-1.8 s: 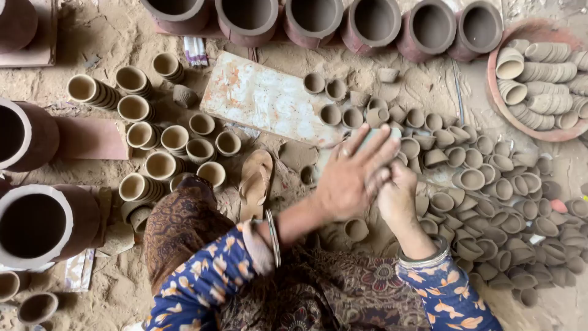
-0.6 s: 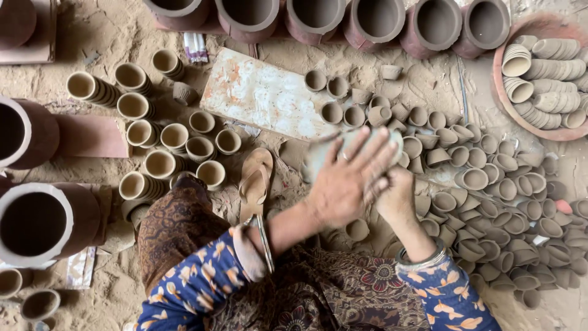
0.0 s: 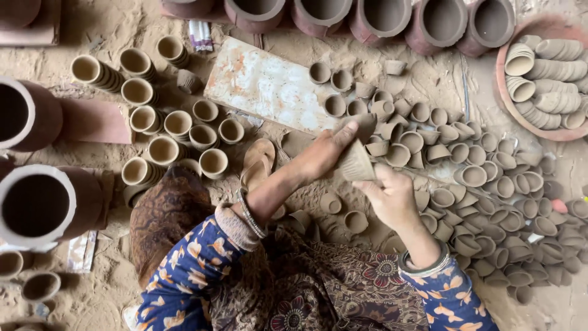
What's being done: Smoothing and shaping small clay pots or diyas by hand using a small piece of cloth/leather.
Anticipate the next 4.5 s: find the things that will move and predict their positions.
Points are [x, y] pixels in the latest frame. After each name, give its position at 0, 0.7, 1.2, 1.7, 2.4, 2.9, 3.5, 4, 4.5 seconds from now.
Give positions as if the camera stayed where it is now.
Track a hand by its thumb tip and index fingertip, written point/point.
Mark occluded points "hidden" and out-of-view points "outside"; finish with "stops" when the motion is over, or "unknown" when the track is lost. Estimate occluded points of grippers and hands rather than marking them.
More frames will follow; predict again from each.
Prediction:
small ribbed clay cup: [356, 164] [347, 175] [343, 174] [350, 170] hidden hidden hidden [344, 162] [353, 153]
grey-green piece of sanding cloth: [358, 129] [341, 153] [332, 165] [343, 153] [323, 151] [316, 158] [320, 157] [321, 151] [325, 153]
left hand: [354, 123]/[365, 115] [343, 147]/[354, 135] [334, 148]/[352, 144] [348, 149]/[348, 123] [367, 175]/[372, 136] [353, 172]/[351, 136] [355, 177]/[355, 141] [316, 130]/[342, 136] [320, 128]/[342, 127]
right hand: [356, 181]/[355, 172] [347, 189]/[348, 180] [341, 192]/[344, 167] [341, 179]/[338, 166] [345, 180]/[347, 182] [336, 189]/[339, 190] [339, 191]/[338, 190] [347, 176]/[347, 151] [382, 156]/[365, 141]

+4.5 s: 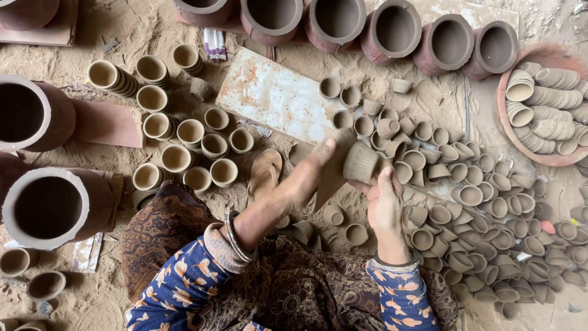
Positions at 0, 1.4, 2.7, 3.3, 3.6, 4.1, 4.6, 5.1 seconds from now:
small ribbed clay cup: [361, 163] [380, 190] [379, 166] [367, 162] [350, 169] [360, 179] [345, 172] [347, 166]
grey-green piece of sanding cloth: [334, 163] [319, 130] [343, 163] [349, 177] [332, 164] [342, 169] [331, 164] [319, 159]
left hand: [332, 139]/[352, 136] [325, 138]/[327, 109] [348, 171]/[351, 145] [359, 206]/[359, 168] [344, 175]/[343, 139] [356, 194]/[359, 160] [344, 161]/[347, 130] [339, 158]/[338, 126]
right hand: [391, 168]/[374, 151] [410, 173]/[377, 165] [387, 173]/[394, 150] [370, 173]/[347, 161] [354, 172]/[345, 153] [372, 170]/[341, 159] [357, 169]/[343, 161] [359, 164]/[341, 148]

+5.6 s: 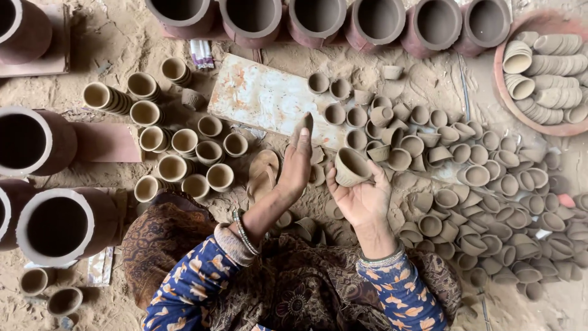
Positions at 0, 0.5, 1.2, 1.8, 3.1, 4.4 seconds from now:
small ribbed clay cup: [352, 167] [373, 171] [387, 177] [386, 181] [360, 193] [376, 184]
grey-green piece of sanding cloth: [304, 129] [311, 133] [343, 189] [325, 155] [335, 158] [328, 137]
left hand: [305, 130]/[308, 115] [307, 135]/[314, 120] [369, 225]/[383, 192] [343, 186]/[371, 174] [369, 202]/[387, 167] [337, 148]/[336, 109]
right hand: [372, 160]/[348, 151] [402, 155]/[368, 151] [402, 169]/[401, 159] [414, 168]/[399, 159] [385, 171]/[370, 157] [399, 164]/[359, 165]

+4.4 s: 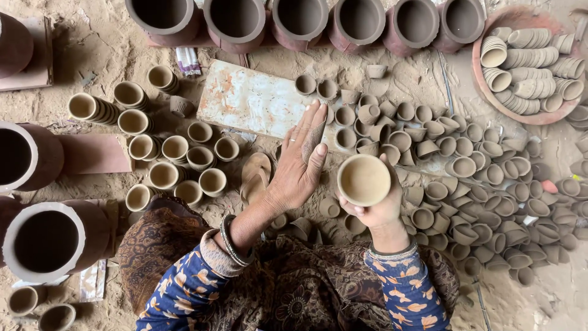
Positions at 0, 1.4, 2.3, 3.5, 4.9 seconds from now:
grey-green piece of sanding cloth: [314, 136] [324, 162] [303, 127] [328, 210] [329, 202]
left hand: [323, 146]/[321, 108] [363, 203]/[373, 159] [313, 142]/[310, 102] [362, 239]/[379, 209] [359, 220]/[370, 183]
right hand: [384, 159]/[346, 163] [352, 176]/[344, 170] [389, 156]/[345, 173] [353, 202]/[337, 181] [337, 195]/[329, 191]

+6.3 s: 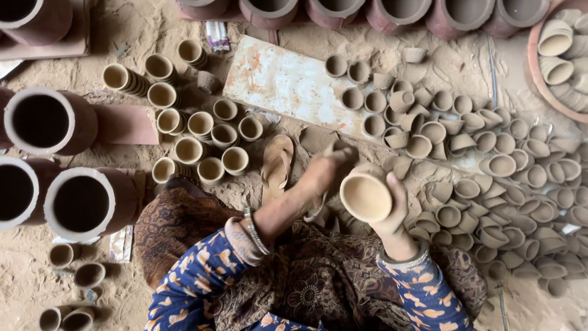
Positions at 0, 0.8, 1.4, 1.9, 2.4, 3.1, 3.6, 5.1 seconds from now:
small ribbed clay cup: [366, 195] [376, 187] [383, 181] [370, 178] [371, 182] [370, 186] [381, 185] [419, 158]
grey-green piece of sanding cloth: [338, 158] [341, 183] [368, 187] [355, 183] [335, 182] [353, 193] [364, 200] [352, 123]
left hand: [345, 159]/[353, 163] [382, 220]/[397, 180] [377, 200]/[378, 200] [364, 202]/[375, 190] [365, 207]/[385, 185] [362, 202]/[369, 196] [361, 218]/[379, 186] [357, 137]/[360, 108]
right hand: [386, 182]/[353, 179] [377, 185]/[384, 161] [401, 172]/[381, 162] [386, 163]/[367, 165] [389, 159]/[366, 165] [375, 174]/[367, 169] [403, 167]/[383, 168] [397, 172]/[420, 154]

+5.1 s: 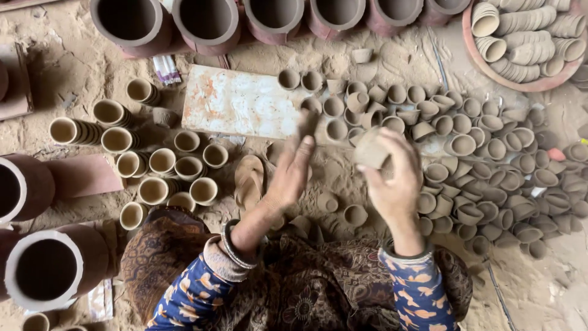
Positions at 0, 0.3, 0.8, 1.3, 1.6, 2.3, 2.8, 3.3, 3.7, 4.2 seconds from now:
small ribbed clay cup: [373, 150] [364, 156] [353, 166] [375, 180] [370, 180] [361, 189] [358, 177] [354, 164] [343, 167] [345, 163]
grey-green piece of sanding cloth: [304, 129] [316, 143] [329, 148] [310, 138] [314, 140] [339, 160] [352, 183] [320, 146] [335, 159] [324, 165]
left hand: [309, 140]/[311, 114] [319, 146]/[318, 126] [327, 151]/[325, 122] [305, 140]/[313, 119] [307, 144]/[317, 127] [359, 189]/[363, 145] [378, 222]/[393, 185] [310, 147]/[321, 126] [316, 149]/[343, 140] [313, 147]/[335, 141]
right hand: [357, 167]/[372, 145] [350, 167]/[352, 152] [354, 162]/[356, 160] [400, 156]/[360, 156] [396, 158]/[357, 159] [378, 162]/[356, 162] [364, 167]/[342, 159] [392, 157]/[361, 135] [364, 164]/[350, 154] [359, 171]/[351, 155]

